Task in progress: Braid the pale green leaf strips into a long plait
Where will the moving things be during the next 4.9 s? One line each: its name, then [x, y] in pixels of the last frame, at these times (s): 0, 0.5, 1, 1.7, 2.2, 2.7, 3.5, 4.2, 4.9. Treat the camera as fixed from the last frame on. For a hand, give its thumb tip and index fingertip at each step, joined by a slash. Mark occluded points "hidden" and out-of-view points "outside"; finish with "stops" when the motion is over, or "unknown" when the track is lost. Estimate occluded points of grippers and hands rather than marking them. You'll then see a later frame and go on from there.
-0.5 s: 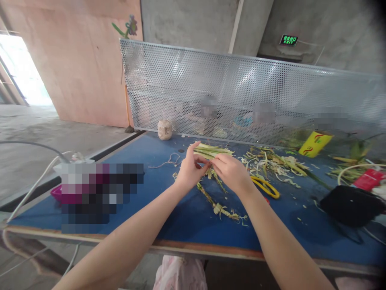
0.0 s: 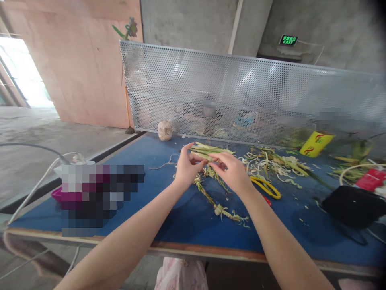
left hand: [208, 161]/[195, 144] [208, 160]/[195, 145] [206, 159]/[193, 148] [212, 163]/[199, 145] [209, 167]/[203, 145] [210, 162]/[197, 143] [206, 160]/[190, 145] [213, 162]/[195, 142] [213, 164]/[190, 146]
right hand: [213, 163]/[208, 157] [211, 164]/[209, 164] [206, 169]/[204, 166] [215, 160]/[212, 156] [215, 166]/[212, 167] [217, 162]/[211, 161] [208, 168]/[206, 168] [217, 158]/[213, 156] [217, 165]/[212, 148]

